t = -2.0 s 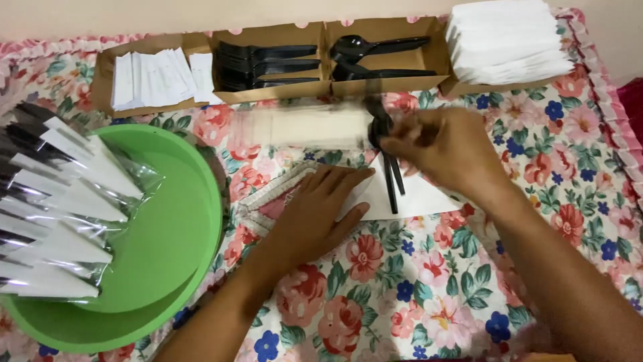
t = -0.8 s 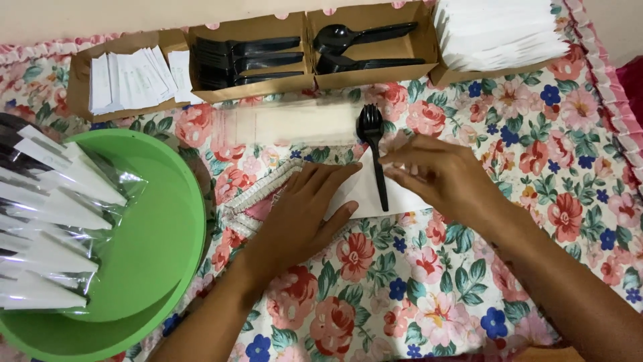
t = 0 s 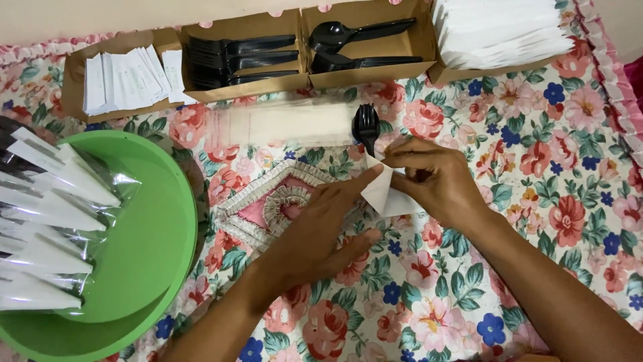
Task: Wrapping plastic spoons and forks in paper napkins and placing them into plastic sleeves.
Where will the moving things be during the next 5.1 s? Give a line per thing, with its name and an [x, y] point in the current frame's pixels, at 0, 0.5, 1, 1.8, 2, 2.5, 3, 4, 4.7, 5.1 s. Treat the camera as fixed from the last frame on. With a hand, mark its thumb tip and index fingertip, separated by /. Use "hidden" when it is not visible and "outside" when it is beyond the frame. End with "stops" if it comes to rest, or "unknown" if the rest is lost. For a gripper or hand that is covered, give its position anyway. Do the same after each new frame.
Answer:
black plastic spoon and fork pair: [372, 151] [373, 150] [377, 149] [380, 143] [374, 134] [405, 139] [340, 132] [333, 145] [329, 146] [327, 145]
white paper napkin: [384, 192] [403, 191] [410, 189] [419, 193] [427, 194] [427, 195] [394, 165] [383, 152] [382, 150] [365, 154]
left hand: [376, 234]/[377, 172] [383, 227]/[382, 166] [388, 209]/[398, 173] [374, 180]/[373, 130] [384, 199]/[381, 122] [405, 171]/[385, 111] [361, 150]/[358, 136] [362, 162]/[341, 141] [358, 163]/[341, 150] [355, 158]/[339, 142]
right hand: [384, 175]/[376, 164] [409, 164]/[399, 153] [407, 200]/[422, 176] [409, 203]/[415, 172] [410, 203]/[404, 162] [407, 202]/[405, 164] [404, 181]/[401, 173] [395, 173]/[400, 178] [388, 180]/[401, 178] [383, 183]/[389, 170]

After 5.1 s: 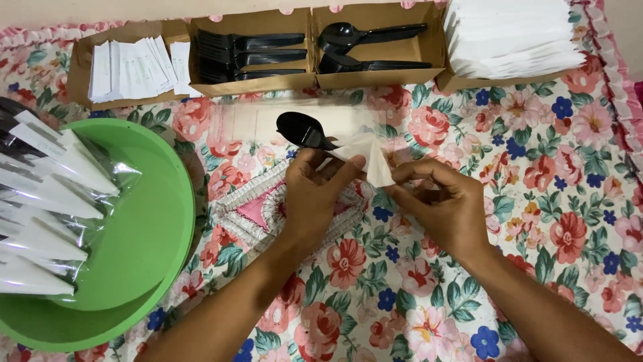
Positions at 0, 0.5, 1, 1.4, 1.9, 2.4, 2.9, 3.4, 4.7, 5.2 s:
black plastic spoon and fork pair: [332, 147] [335, 146] [347, 145] [359, 135] [359, 132] [356, 135] [365, 131] [364, 131] [363, 133] [237, 140]
white paper napkin: [371, 159] [367, 168] [367, 176] [376, 168] [375, 162] [373, 165] [381, 164] [384, 163] [379, 163] [263, 167]
left hand: [360, 161]/[345, 144] [360, 165]/[344, 143] [365, 167]/[353, 143] [324, 140]/[351, 136] [374, 174]/[367, 155] [376, 172]/[366, 157] [373, 170]/[366, 154] [372, 169]/[367, 141] [382, 184]/[371, 156] [261, 179]/[252, 163]
right hand: [386, 188]/[393, 176] [390, 191]/[391, 182] [389, 200]/[383, 188] [395, 192]/[388, 183] [395, 189]/[388, 178] [390, 193]/[385, 184] [393, 190]/[389, 178] [396, 190]/[385, 183] [379, 198]/[378, 187] [373, 195]/[360, 183]

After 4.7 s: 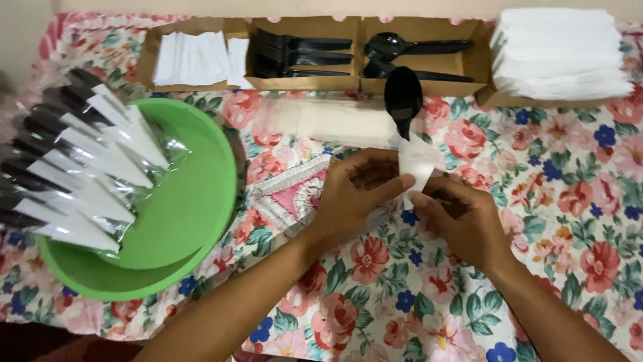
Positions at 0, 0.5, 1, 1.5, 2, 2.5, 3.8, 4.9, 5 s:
black plastic spoon and fork pair: [405, 135] [288, 128] [272, 123] [246, 120] [243, 121] [266, 118] [399, 152] stops
white paper napkin: [417, 165] [307, 156] [295, 145] [271, 137] [267, 138] [291, 138] [407, 174] stops
small white toothpick packet: hidden hidden hidden hidden [210, 62] [212, 30] [446, 144] [433, 147] [435, 146]
left hand: [420, 183]/[411, 156] [305, 166]/[297, 151] [293, 152]/[287, 153] [272, 143]/[266, 143] [272, 143]/[263, 144] [293, 144]/[284, 144] [395, 186]/[393, 167] stops
right hand: [411, 199]/[411, 190] [407, 195]/[394, 183] [263, 40]/[283, 61] [201, 56]/[211, 54] [196, 64]/[210, 70] [208, 44]/[228, 62] [449, 154]/[444, 148] [432, 158]/[428, 158] [433, 159]/[430, 157]

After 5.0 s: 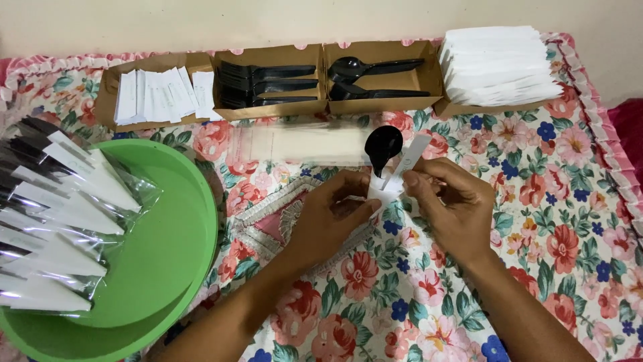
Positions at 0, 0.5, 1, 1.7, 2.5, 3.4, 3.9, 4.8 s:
black plastic spoon and fork pair: [379, 172] [376, 168] [378, 168] [388, 165] [385, 163] [324, 142] [303, 138] [303, 137]
white paper napkin: [384, 192] [381, 190] [382, 191] [380, 190] [380, 189] [339, 169] [321, 164] [321, 162]
small white toothpick packet: [408, 161] [401, 161] [406, 156] [413, 159] [399, 167] [332, 135] [311, 132] [312, 131]
left hand: [378, 204]/[373, 187] [377, 202]/[370, 184] [377, 203]/[372, 185] [376, 201]/[374, 182] [373, 199]/[369, 180] [336, 177]/[326, 163] [320, 173]/[307, 163] [319, 174]/[308, 163]
right hand: [408, 173]/[404, 171] [402, 175]/[400, 173] [405, 175]/[405, 179] [406, 173]/[406, 176] [399, 174]/[401, 180] [366, 189]/[363, 169] [363, 197]/[362, 181] [386, 183]/[384, 169]

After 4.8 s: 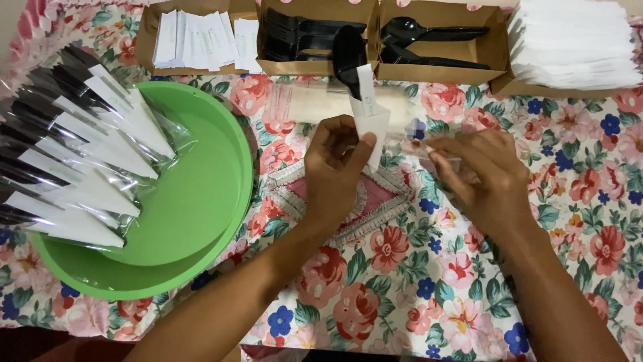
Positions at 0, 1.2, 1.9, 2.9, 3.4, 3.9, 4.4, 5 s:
black plastic spoon and fork pair: [357, 98] [431, 139] [467, 122] [531, 107] [526, 111] [520, 111] [523, 109] [516, 111]
white paper napkin: [372, 127] [428, 167] [452, 156] [491, 143] [487, 143] [482, 144] [483, 143] [478, 145]
small white toothpick packet: [368, 92] [443, 137] [480, 121] [544, 113] [539, 115] [534, 117] [537, 115] [530, 117]
clear plastic sleeve: [427, 147] [403, 174] [397, 175] [416, 185] [432, 204] [432, 207] [431, 213] [411, 209]
left hand: [369, 139]/[357, 126] [430, 183]/[406, 137] [408, 174]/[385, 138] [427, 174]/[431, 167] [432, 183]/[437, 185] [435, 196]/[440, 198] [427, 180]/[439, 168] [427, 174]/[428, 167]
right hand: [434, 158]/[436, 143] [440, 162]/[437, 161] [456, 154]/[458, 169] [499, 140]/[489, 140] [494, 144]/[488, 138] [490, 144]/[483, 141] [493, 142]/[486, 139] [487, 143]/[482, 141]

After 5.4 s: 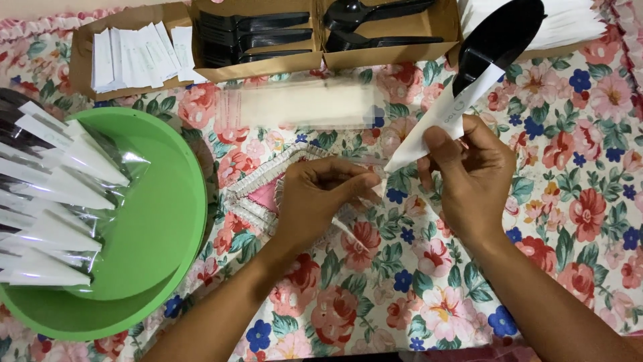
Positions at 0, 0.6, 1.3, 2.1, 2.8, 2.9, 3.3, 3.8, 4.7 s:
black plastic spoon and fork pair: [455, 90] [448, 94] [400, 118] [383, 136] [395, 131] [420, 108] [467, 90] [448, 96] [401, 119]
white paper napkin: [423, 132] [418, 136] [389, 159] [372, 173] [383, 173] [401, 155] [425, 128] [415, 132] [390, 153]
small white toothpick packet: [472, 94] [464, 96] [413, 115] [395, 134] [408, 128] [432, 111] [479, 98] [462, 100] [414, 116]
clear plastic sleeve: [354, 219] [352, 224] [383, 209] [363, 194] [354, 202] [354, 207] [365, 218] [366, 220] [363, 224]
left hand: [382, 178]/[377, 173] [374, 171]/[376, 168] [354, 153]/[361, 150] [362, 162]/[331, 124] [366, 170]/[363, 158] [370, 177]/[364, 167] [385, 189]/[386, 181] stops
right hand: [430, 129]/[426, 126] [425, 133]/[424, 135] [392, 157]/[398, 162] [376, 175]/[366, 167] [390, 172]/[388, 174] [406, 152]/[401, 157] [435, 126]/[431, 123] [423, 133]/[420, 135] [396, 153]/[407, 160]

